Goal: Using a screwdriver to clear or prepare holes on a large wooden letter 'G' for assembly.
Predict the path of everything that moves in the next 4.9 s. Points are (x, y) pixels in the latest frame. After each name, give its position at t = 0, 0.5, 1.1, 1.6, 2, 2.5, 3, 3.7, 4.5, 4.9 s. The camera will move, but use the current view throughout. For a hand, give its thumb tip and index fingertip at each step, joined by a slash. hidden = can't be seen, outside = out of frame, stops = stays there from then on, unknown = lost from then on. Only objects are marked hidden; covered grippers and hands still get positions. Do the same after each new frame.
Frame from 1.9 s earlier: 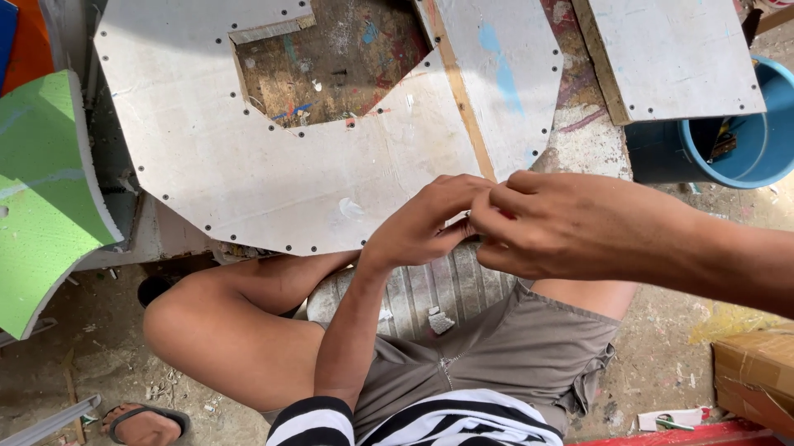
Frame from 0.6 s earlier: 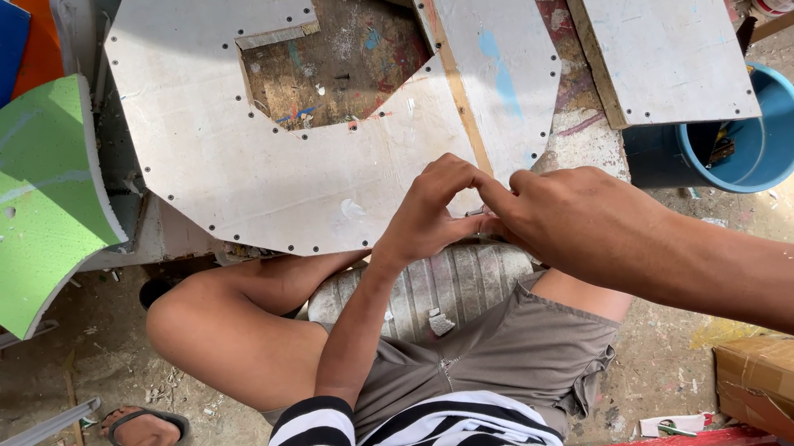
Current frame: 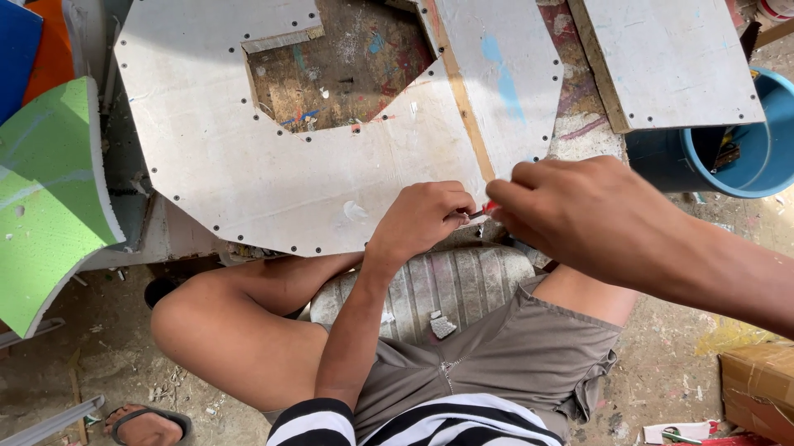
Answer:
red-handled screwdriver: (491, 208) (574, 183) (554, 208) (532, 225) (522, 255) (464, 234) (427, 234) (416, 247) (405, 260) (394, 250)
large white wooden letter G: (458, 88) (458, 88) (458, 88) (458, 88) (451, 89) (453, 94) (445, 88) (442, 94) stops
left hand: (461, 214)/(464, 220) (449, 214)/(457, 221) (480, 203)/(467, 222) (297, 138)/(274, 117) (178, 132)/(127, 124) (188, 152)/(150, 143) (163, 148)/(147, 141) (310, 158)/(317, 156) (368, 264)/(383, 230) (383, 232)/(400, 220)
right hand: (501, 213)/(524, 209) (613, 180)/(608, 178) (594, 214)/(580, 210) (581, 225)/(562, 221) (561, 215)/(522, 217) (506, 237)/(482, 220) (442, 240)/(431, 222) (368, 252)/(409, 282) (440, 229)/(388, 242) (412, 179)/(384, 217)

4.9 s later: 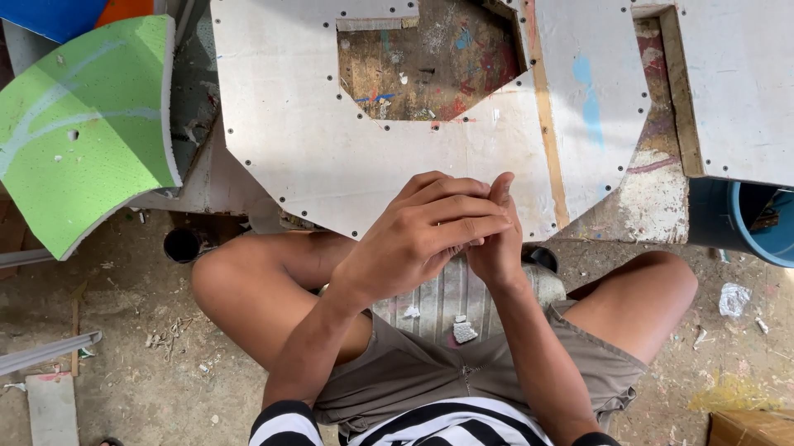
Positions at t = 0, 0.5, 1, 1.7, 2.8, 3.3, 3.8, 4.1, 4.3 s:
red-handled screwdriver: (477, 247) (471, 229) (481, 236) (494, 237) (469, 232) (474, 225) (470, 223) (465, 232) (468, 231)
left hand: (476, 228)/(506, 220) (502, 230)/(455, 228) (498, 244)/(498, 230) (503, 247)/(520, 226) (493, 240)/(496, 221) (499, 237)/(507, 211) (513, 244)/(502, 203) (494, 229)/(484, 222) (513, 234)/(487, 217)
right hand: (507, 181)/(466, 213) (464, 235)/(462, 221) (483, 252)/(461, 245) (479, 225)/(453, 220) (470, 230)/(443, 242) (475, 227)/(456, 225) (498, 247)/(452, 224) (480, 218)/(444, 226) (465, 237)/(456, 224)

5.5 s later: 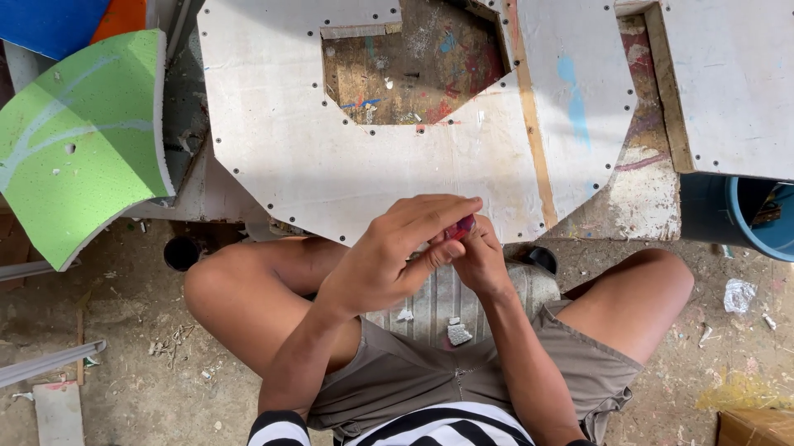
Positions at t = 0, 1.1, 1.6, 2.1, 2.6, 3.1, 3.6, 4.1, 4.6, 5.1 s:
red-handled screwdriver: (459, 228) (455, 232) (451, 229) (451, 241) (474, 240) (604, 205) (579, 193) stops
large white wooden letter G: (527, 104) (527, 104) (527, 104) (527, 104) (527, 104) (528, 100) (532, 84) stops
left hand: (465, 242)/(481, 203) (463, 241)/(477, 220) (461, 240)/(473, 214) (469, 248)/(453, 227) (466, 241)/(464, 241) (456, 248)/(454, 213) (434, 219)/(429, 224) (441, 214)/(422, 224) (447, 217)/(428, 220) (434, 220)/(423, 225)
right hand: (465, 217)/(437, 238) (465, 234)/(439, 236) (460, 230)/(437, 236) (463, 251)/(434, 227) (458, 264)/(447, 237) (620, 197)/(586, 198) (599, 186)/(570, 185) stops

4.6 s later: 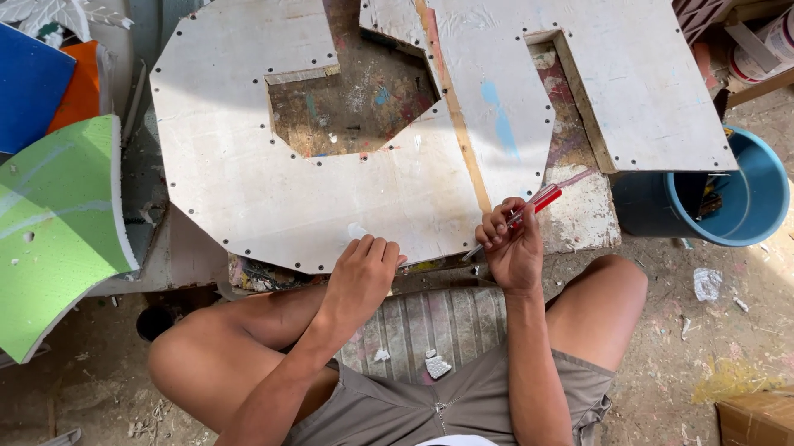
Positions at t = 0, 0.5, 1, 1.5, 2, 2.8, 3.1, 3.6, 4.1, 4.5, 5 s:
red-handled screwdriver: (517, 217) (518, 217) (516, 218) (517, 221) (517, 220) (517, 220) (519, 220) (518, 220) (448, 229) (398, 232) (400, 233)
small black screw: hidden hidden hidden hidden hidden (403, 245) (377, 191) (326, 85) stops
left hand: (403, 258)/(386, 262) (392, 261)/(382, 267) (388, 269)/(384, 265) (397, 255)/(379, 280) (385, 270)/(387, 267) (392, 256)/(387, 256) (359, 178)/(345, 153) (317, 214)/(324, 212) (336, 228)/(335, 232) stops
right hand: (533, 207)/(509, 210) (533, 207)/(509, 208) (532, 208)/(509, 210) (531, 209)/(509, 211) (532, 209)/(509, 212) (531, 208)/(509, 211) (533, 208)/(511, 211) (532, 207)/(510, 210) (455, 236)/(438, 225) (403, 234)/(387, 222) (402, 237)/(389, 222)

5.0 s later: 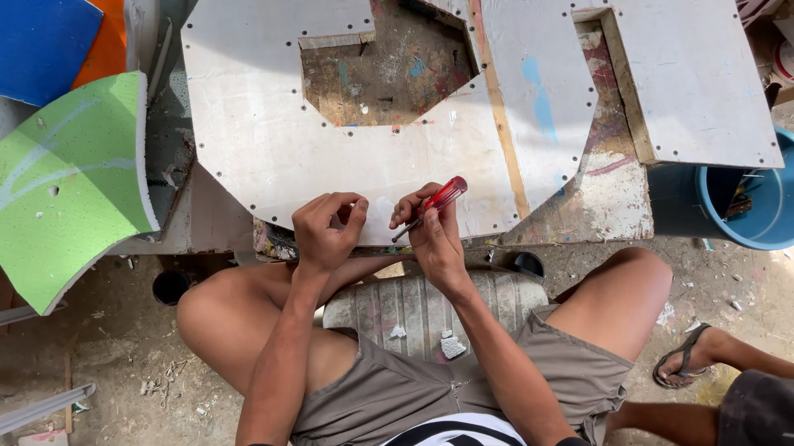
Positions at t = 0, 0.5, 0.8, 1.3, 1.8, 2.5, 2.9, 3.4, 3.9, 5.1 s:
red-handled screwdriver: (433, 207) (432, 212) (418, 215) hidden hidden hidden hidden (404, 242) (404, 239) (410, 230)
left hand: (363, 197)/(364, 207) (364, 197)/(363, 205) (364, 196)/(366, 206) (461, 235)/(464, 248) (441, 223)/(442, 249) (415, 223)/(391, 256) (405, 201)/(383, 241) (391, 203)/(402, 257) (380, 207)/(409, 254) (402, 247)/(417, 209)
right hand: (434, 211)/(421, 195) (433, 219)/(419, 204) (413, 227)/(394, 221) (394, 237)/(385, 253) (429, 210)/(400, 205) (449, 215)/(431, 209) (454, 208)/(442, 209) (437, 225)/(425, 228) (436, 228)/(423, 227) (410, 232)/(413, 208)

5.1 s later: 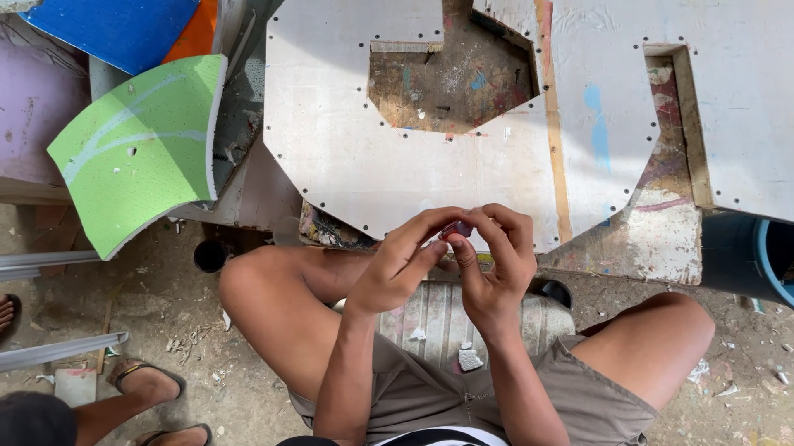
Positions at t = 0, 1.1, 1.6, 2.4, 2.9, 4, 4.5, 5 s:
red-handled screwdriver: (455, 230) (450, 230) (447, 237) (454, 240) (445, 239) (437, 221) (436, 224) (447, 234)
left hand: (445, 246)/(465, 211) (451, 227)/(437, 234) (439, 247)/(449, 235) (455, 246)/(449, 235) (452, 246)/(431, 246) (453, 228)/(426, 232) (445, 241)/(441, 222) (450, 246)/(445, 227)
right hand: (455, 232)/(461, 210) (437, 232)/(450, 216) (465, 228)/(423, 231) (472, 215)/(434, 238) (424, 249)/(429, 220) (446, 229)/(442, 208) (450, 236)/(453, 222) (445, 244)/(453, 214)

